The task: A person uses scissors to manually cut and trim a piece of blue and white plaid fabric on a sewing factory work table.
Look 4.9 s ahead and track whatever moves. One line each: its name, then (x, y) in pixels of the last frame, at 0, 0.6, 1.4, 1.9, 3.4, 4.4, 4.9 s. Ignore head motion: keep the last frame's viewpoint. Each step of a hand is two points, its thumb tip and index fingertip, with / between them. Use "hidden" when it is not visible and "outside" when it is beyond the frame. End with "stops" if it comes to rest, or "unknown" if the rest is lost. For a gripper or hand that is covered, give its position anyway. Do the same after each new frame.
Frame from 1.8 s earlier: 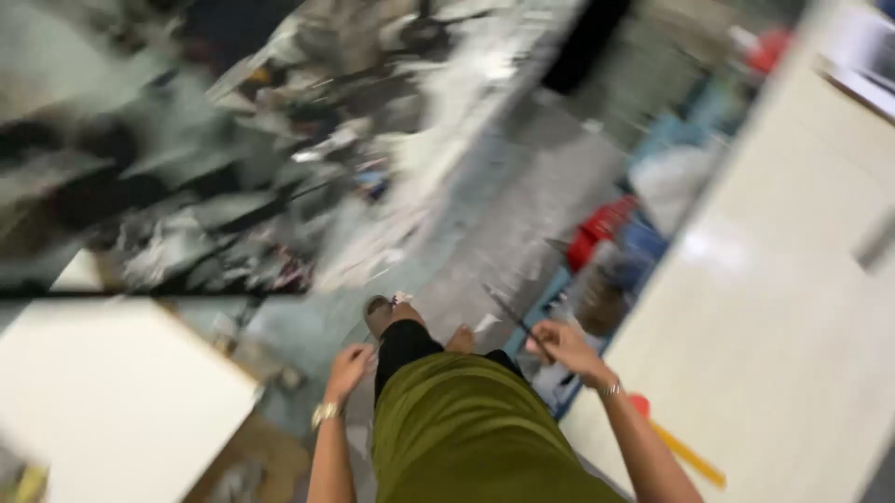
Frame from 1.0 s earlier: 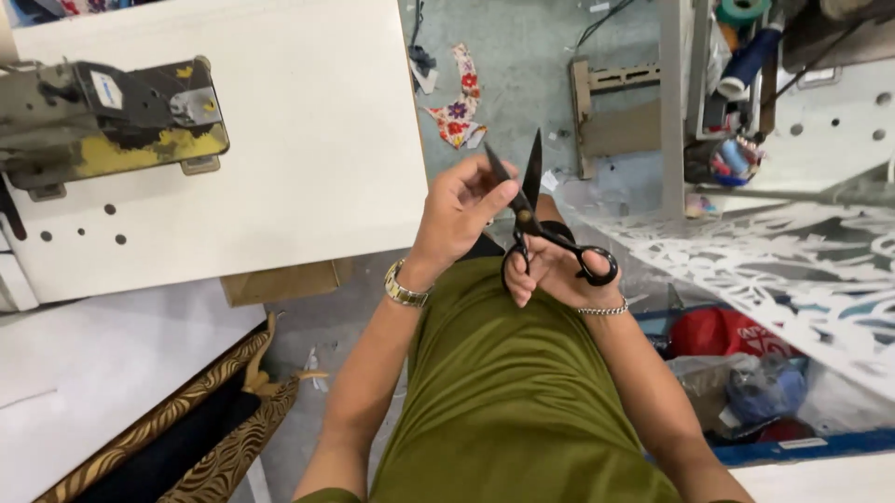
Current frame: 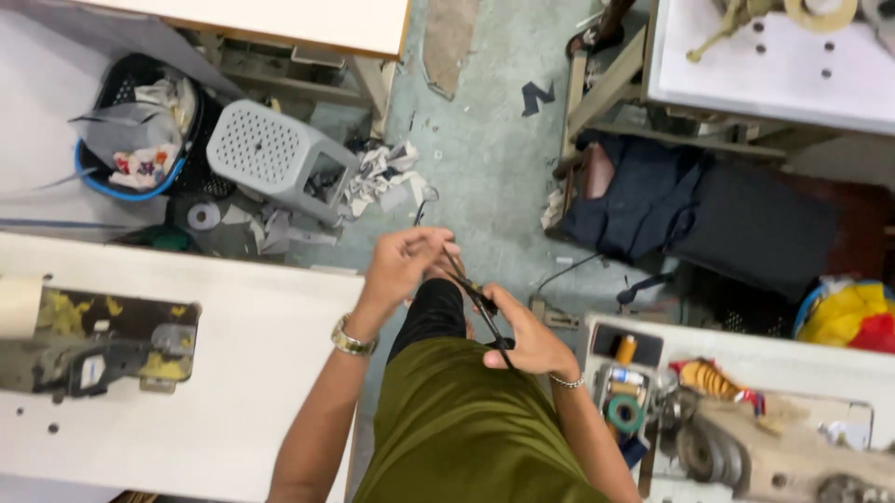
black tailor scissors: (478, 298) outside outside outside outside outside outside
left hand: (444, 233)/(452, 235) outside outside outside outside outside outside
right hand: (477, 364)/(476, 301) (522, 26)/(535, 12) outside outside outside outside outside

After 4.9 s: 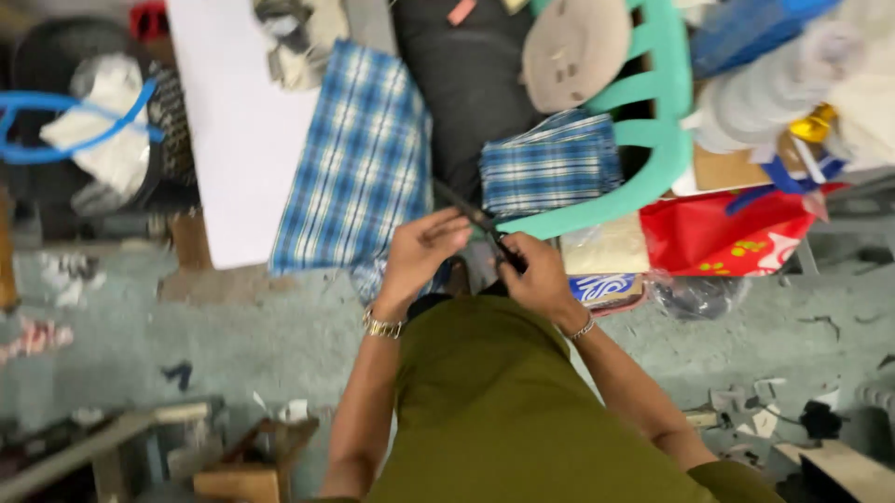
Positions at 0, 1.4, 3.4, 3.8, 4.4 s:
black tailor scissors: (484, 225) (347, 193) (360, 58) (355, 77) (360, 69)
left hand: (469, 233)/(460, 209) (312, 199)/(311, 206) unknown
right hand: (501, 265)/(501, 246) (357, 211)/(371, 216) (389, 50)/(379, 52) (380, 71)/(378, 72) (372, 67)/(374, 64)

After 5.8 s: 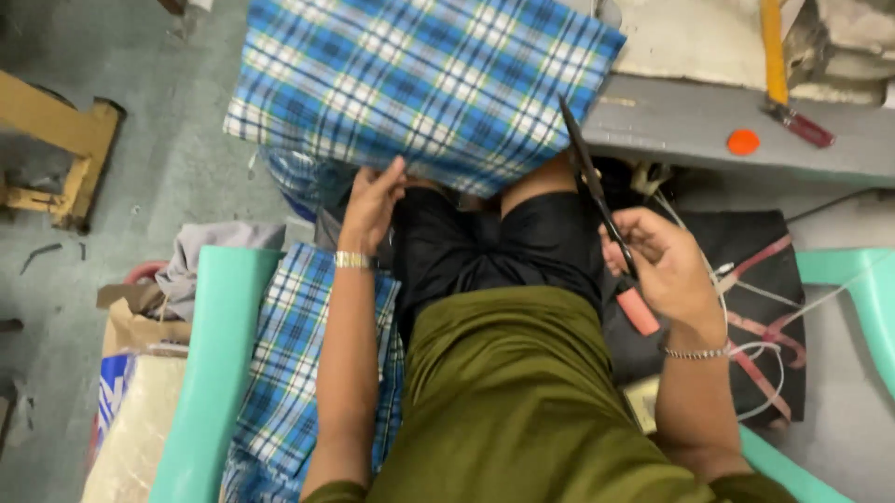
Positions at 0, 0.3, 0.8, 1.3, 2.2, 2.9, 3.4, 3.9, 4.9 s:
black tailor scissors: (593, 184) (636, 157) (604, 144) (594, 138) (593, 154) (672, 179) (711, 174) (569, 128) (590, 176)
large blue and white plaid fabric: (420, 84) (424, 97) (423, 83) (422, 93) (420, 96) (420, 96) (424, 100) (431, 101) (318, 8)
left hand: (403, 162)/(395, 161) (394, 183)/(377, 199) (422, 182)/(421, 180) (411, 178)/(413, 200) (499, 188)/(507, 174) (495, 198)/(477, 176) (485, 180)/(447, 189) (459, 152)/(440, 167) outside
right hand: (608, 245)/(604, 229) (629, 218)/(628, 204) (572, 198)/(581, 189) (538, 169)/(567, 159) (515, 203)/(550, 191) (598, 195)/(623, 198) (658, 179)/(690, 186) (536, 161)/(572, 169) (563, 202)/(574, 187)

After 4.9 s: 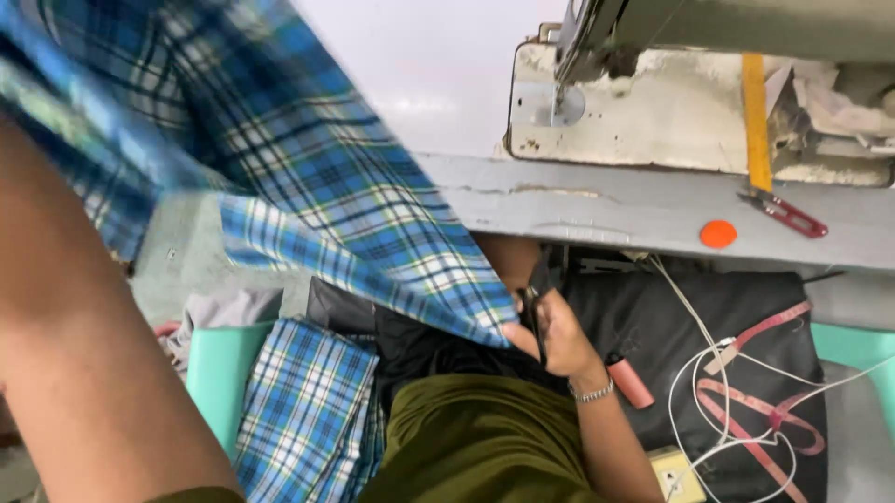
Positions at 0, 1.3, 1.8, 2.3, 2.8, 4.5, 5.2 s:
black tailor scissors: (534, 300) (370, 11) (358, 47) (348, 30) (349, 25) (353, 31) (402, 76)
large blue and white plaid fabric: (273, 154) (372, 117) stops
left hand: (297, 42)/(292, 33) outside outside/(357, 8) outside outside outside outside/(393, 43)
right hand: (506, 327)/(519, 309) (380, 62)/(392, 59) unknown

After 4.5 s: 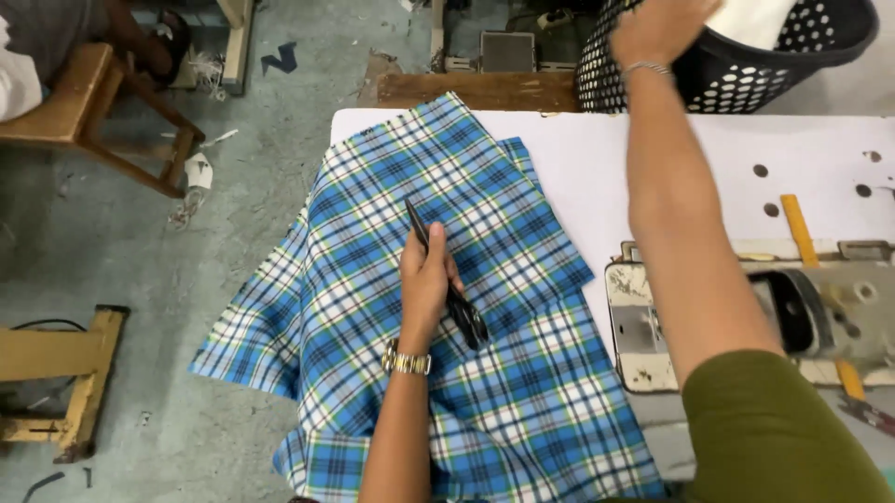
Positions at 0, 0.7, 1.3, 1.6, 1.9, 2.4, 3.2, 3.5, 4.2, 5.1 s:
black tailor scissors: (447, 282) (569, 408) (683, 487) outside outside (653, 488) (654, 483) (642, 495) outside outside
large blue and white plaid fabric: (447, 314) (447, 314) (441, 345) (436, 325) (426, 332) (440, 313) (448, 315) (440, 295) (439, 355) (431, 340)
left hand: (434, 224)/(446, 239) (542, 340)/(552, 363) (543, 393)/(516, 384) (540, 377)/(482, 296) (470, 189)/(418, 147) (459, 195)/(445, 198) (516, 286)/(474, 236) (486, 192)/(457, 145) (535, 475)/(507, 425) (598, 202)/(592, 215)

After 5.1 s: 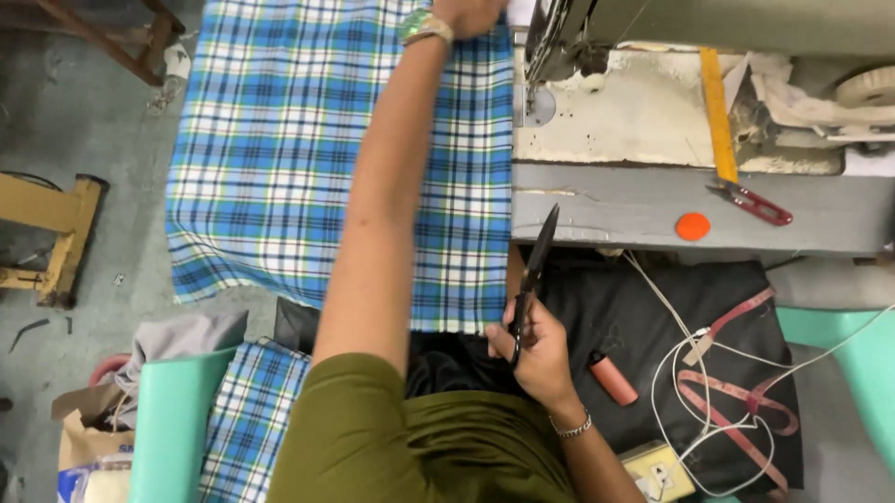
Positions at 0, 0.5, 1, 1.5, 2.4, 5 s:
black tailor scissors: (530, 284) (507, 272) (575, 266) (610, 153) (602, 217) hidden
large blue and white plaid fabric: (343, 161) (342, 203) (339, 227) (334, 259) (338, 263) hidden
left hand: outside/(492, 10) (397, 351)/(424, 352) (446, 304)/(443, 286) (450, 318)/(460, 312) (466, 324)/(467, 328) unknown
right hand: (490, 325)/(505, 328) (476, 314)/(487, 309) (559, 300)/(560, 303) (617, 182)/(645, 203) (499, 319)/(493, 340) unknown

